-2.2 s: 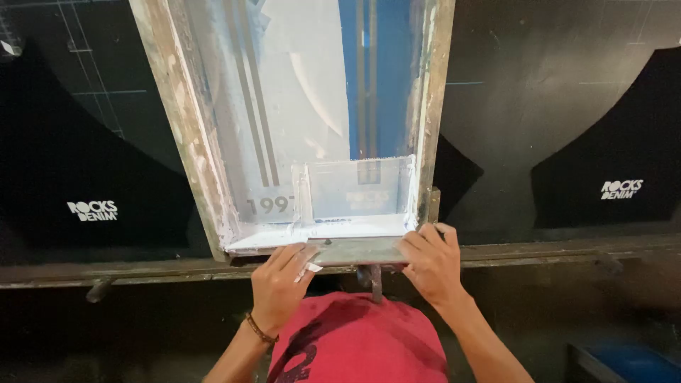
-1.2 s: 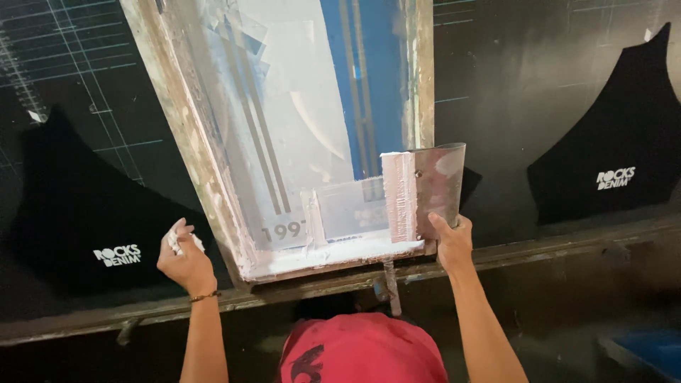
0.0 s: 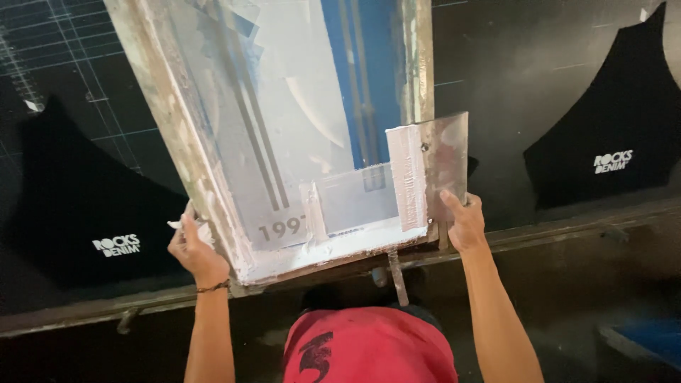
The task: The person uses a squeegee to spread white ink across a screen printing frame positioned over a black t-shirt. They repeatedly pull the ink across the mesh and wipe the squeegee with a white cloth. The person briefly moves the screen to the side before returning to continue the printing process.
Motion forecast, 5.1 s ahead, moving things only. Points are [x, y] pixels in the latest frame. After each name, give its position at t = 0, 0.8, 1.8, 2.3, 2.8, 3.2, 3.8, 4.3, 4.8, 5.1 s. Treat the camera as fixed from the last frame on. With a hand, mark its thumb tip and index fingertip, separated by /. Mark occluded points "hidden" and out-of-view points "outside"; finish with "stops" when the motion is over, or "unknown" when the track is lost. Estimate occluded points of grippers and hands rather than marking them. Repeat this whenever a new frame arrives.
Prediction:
wooden screen printing frame: [296, 128] [298, 149] [294, 131] [302, 121] [299, 126] [306, 115] [308, 105] [312, 110] stops
metal-handled squeegee: [428, 173] [434, 167] [446, 152] [448, 151] [439, 159] [436, 164] [419, 175] [414, 179] [420, 176] [432, 175]
small white cloth: [195, 231] [196, 231] [191, 226] [194, 224] [192, 225] [186, 239] [233, 290] [287, 253] [305, 241] [311, 222]
left hand: [186, 211]/[193, 202] [187, 213]/[188, 198] [182, 206]/[190, 188] [183, 203]/[191, 189] [183, 207]/[189, 189] [156, 228]/[184, 214] [195, 304]/[239, 289] [275, 243]/[279, 235] [288, 229]/[305, 222] [328, 233]/[302, 203]
right hand: [437, 187]/[445, 209] [437, 183]/[444, 204] [451, 173]/[449, 187] [451, 172]/[448, 181] [446, 177]/[444, 190] [440, 177]/[446, 201] [439, 196]/[434, 189] [435, 199]/[435, 182] [434, 190]/[436, 201] [438, 186]/[453, 212]

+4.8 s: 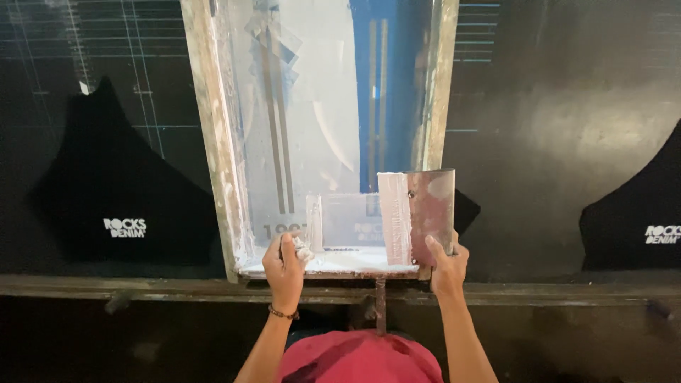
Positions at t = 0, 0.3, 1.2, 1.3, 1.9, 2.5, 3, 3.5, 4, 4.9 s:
wooden screen printing frame: [325, 133] [325, 133] [325, 133] [325, 133] [325, 133] [327, 147] stops
metal-handled squeegee: [417, 217] [426, 218] [425, 216] [426, 216] [425, 214] [444, 203] [431, 189] [440, 192] [439, 193] [379, 228]
small white cloth: [299, 251] [309, 235] [317, 246] [311, 249] [306, 238] [196, 230] [203, 196] [204, 199] [201, 198] [251, 235]
left hand: [286, 237]/[304, 234] [322, 249]/[306, 216] [329, 245]/[323, 236] [322, 244]/[319, 242] [320, 233]/[314, 221] [207, 209]/[209, 218] [218, 183]/[219, 181] [216, 184]/[219, 181] [212, 183]/[217, 179] [260, 210]/[272, 243]
right hand: [427, 233]/[427, 244] [429, 230]/[439, 258] [428, 230]/[442, 259] [430, 231]/[442, 260] [430, 229]/[434, 250] [444, 222]/[445, 236] [436, 208]/[444, 230] [439, 210]/[445, 229] [442, 214]/[446, 232] [398, 238]/[414, 240]

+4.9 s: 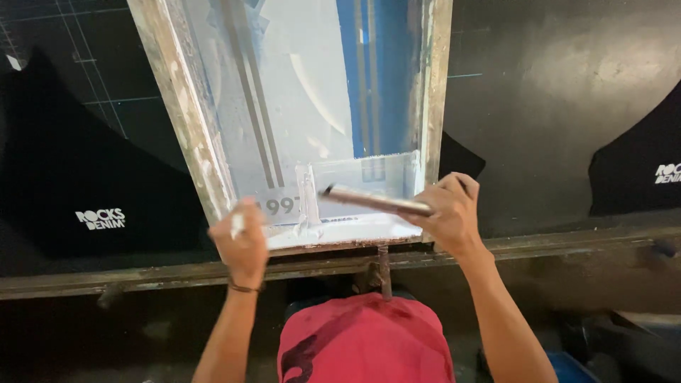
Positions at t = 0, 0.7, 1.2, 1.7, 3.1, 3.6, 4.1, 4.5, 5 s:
metal-handled squeegee: [378, 201] [371, 224] [367, 212] [365, 213] [368, 242] [367, 205] [368, 245] [369, 249] [369, 253]
small white cloth: [237, 224] [328, 229] [316, 212] [327, 249] [330, 279] [326, 242] [331, 283] [329, 285] [314, 283]
left hand: [244, 196]/[262, 230] [336, 229]/[328, 213] [333, 214]/[323, 201] [331, 232]/[330, 220] [330, 261]/[336, 250] [319, 222]/[331, 212] [332, 270]/[333, 252] [337, 265]/[334, 254] [333, 263]/[324, 252]
right hand: [398, 210]/[416, 211] [396, 228]/[413, 212] [386, 217]/[409, 205] [415, 220]/[402, 210] [412, 244]/[402, 237] [410, 196]/[402, 197] [415, 249]/[402, 236] [417, 251]/[404, 245] [404, 247]/[408, 247]

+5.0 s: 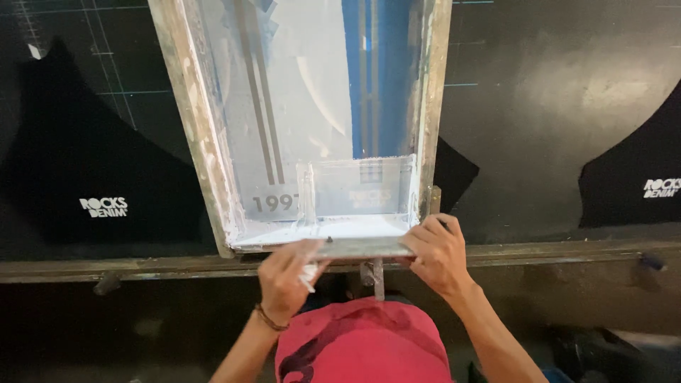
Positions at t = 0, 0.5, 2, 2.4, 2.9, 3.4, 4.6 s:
wooden screen printing frame: [313, 115] [311, 106] [309, 115] [313, 120] [307, 123] stops
metal-handled squeegee: [364, 248] [419, 178] [430, 175] [438, 169] [434, 165] stops
small white cloth: [309, 274] [182, 203] [196, 192] [193, 189] [192, 191] [193, 188] [195, 184]
left hand: [329, 256]/[320, 245] [193, 178]/[188, 197] [191, 162]/[191, 158] [192, 164]/[188, 156] [189, 164]/[187, 157] [189, 161]/[194, 153] [190, 162]/[193, 151]
right hand: [397, 243]/[402, 243] [435, 204]/[437, 191] [438, 189]/[441, 202] [439, 189]/[439, 204] [438, 191]/[440, 211] [434, 191]/[438, 212] [434, 189]/[436, 203]

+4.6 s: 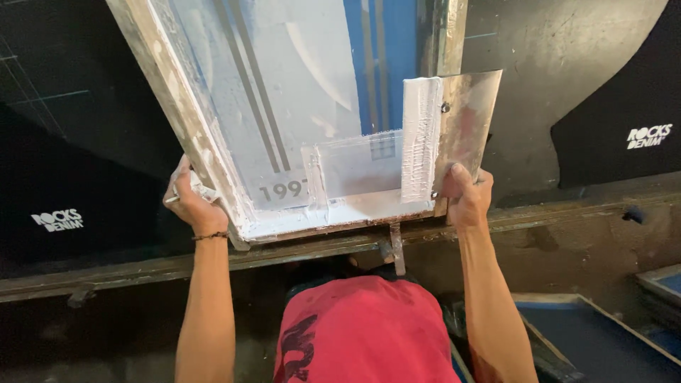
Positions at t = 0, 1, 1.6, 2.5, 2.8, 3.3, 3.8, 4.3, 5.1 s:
metal-handled squeegee: [449, 138] [397, 177] [379, 203] [375, 186] [374, 172] [379, 218] [378, 166] [381, 208] [382, 231]
small white cloth: [197, 189] [224, 206] [338, 211] [324, 193] [333, 206] [343, 258] [335, 208] [344, 249] [345, 270]
left hand: [186, 167]/[187, 153] [236, 182]/[251, 202] [342, 217]/[339, 194] [338, 192]/[330, 173] [340, 189]/[336, 176] [345, 243]/[346, 224] [338, 188]/[339, 176] [349, 236]/[347, 217] [349, 258]/[351, 240]
right hand: [454, 165]/[457, 180] [416, 181]/[435, 182] [408, 200]/[422, 187] [398, 180]/[426, 171] [413, 165]/[420, 172] [422, 216]/[416, 209] [420, 156]/[423, 165] [427, 213]/[419, 198] [428, 230]/[419, 219]

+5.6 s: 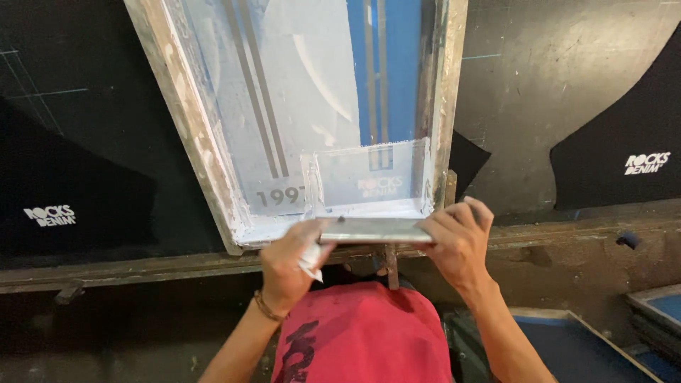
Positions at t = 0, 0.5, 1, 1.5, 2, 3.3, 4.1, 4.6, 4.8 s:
wooden screen printing frame: [315, 113] [315, 113] [309, 100] [308, 98] [305, 99] [323, 109] [332, 113] [339, 122] [339, 123]
metal-handled squeegee: [376, 231] [433, 163] [439, 161] [443, 163] [440, 160] [444, 155] [454, 149] [462, 141] [465, 145]
small white cloth: [311, 260] [147, 207] [188, 190] [189, 192] [186, 188] [184, 190] [189, 189] stops
left hand: [336, 237]/[330, 224] [149, 175]/[159, 195] [193, 170]/[199, 169] [188, 170]/[193, 164] [191, 165]/[193, 156] [195, 168]/[193, 158] [195, 177]/[192, 157] stops
right hand: [411, 225]/[418, 228] [439, 180]/[451, 202] [444, 178]/[448, 196] [451, 178]/[452, 199] [453, 179]/[451, 196] [442, 169]/[445, 190] [459, 181]/[457, 174] [468, 177]/[468, 170] [473, 179]/[472, 189]

